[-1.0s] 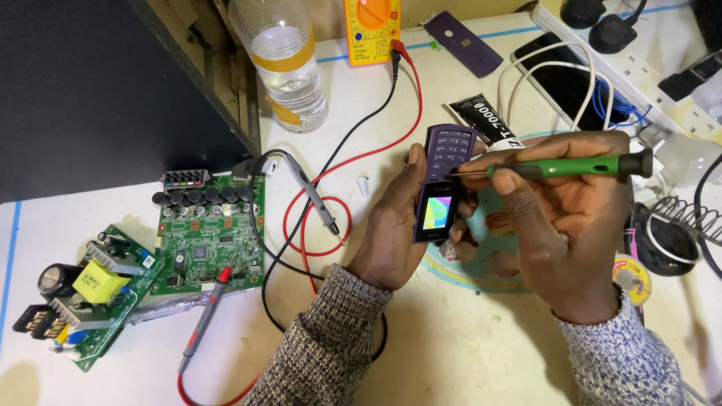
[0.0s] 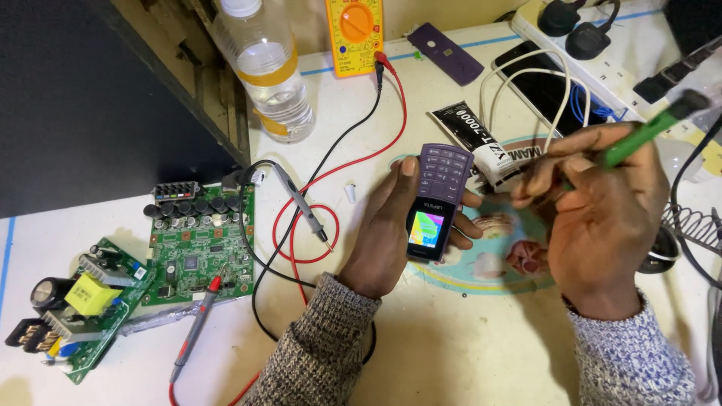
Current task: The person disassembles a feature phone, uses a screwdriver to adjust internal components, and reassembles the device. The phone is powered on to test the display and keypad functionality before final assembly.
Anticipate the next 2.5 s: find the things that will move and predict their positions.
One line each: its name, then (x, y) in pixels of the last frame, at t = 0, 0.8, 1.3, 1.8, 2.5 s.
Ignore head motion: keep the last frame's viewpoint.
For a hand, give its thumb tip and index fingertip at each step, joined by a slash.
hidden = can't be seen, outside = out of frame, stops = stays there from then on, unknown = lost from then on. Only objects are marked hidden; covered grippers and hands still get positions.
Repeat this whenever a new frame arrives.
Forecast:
purple feature phone: (437, 203) (443, 214) (446, 229) (439, 226) (428, 209)
green screwdriver: (624, 148) (514, 171) (521, 187) (499, 193) (476, 254)
left hand: (411, 157)/(461, 172) (432, 169)/(445, 191) (434, 179)/(442, 210) (413, 173)/(427, 184) (410, 177)/(412, 184)
right hand: (574, 164)/(568, 151) (476, 168)/(476, 190) (473, 177)/(483, 206) (450, 193)/(470, 203) (427, 223)/(442, 208)

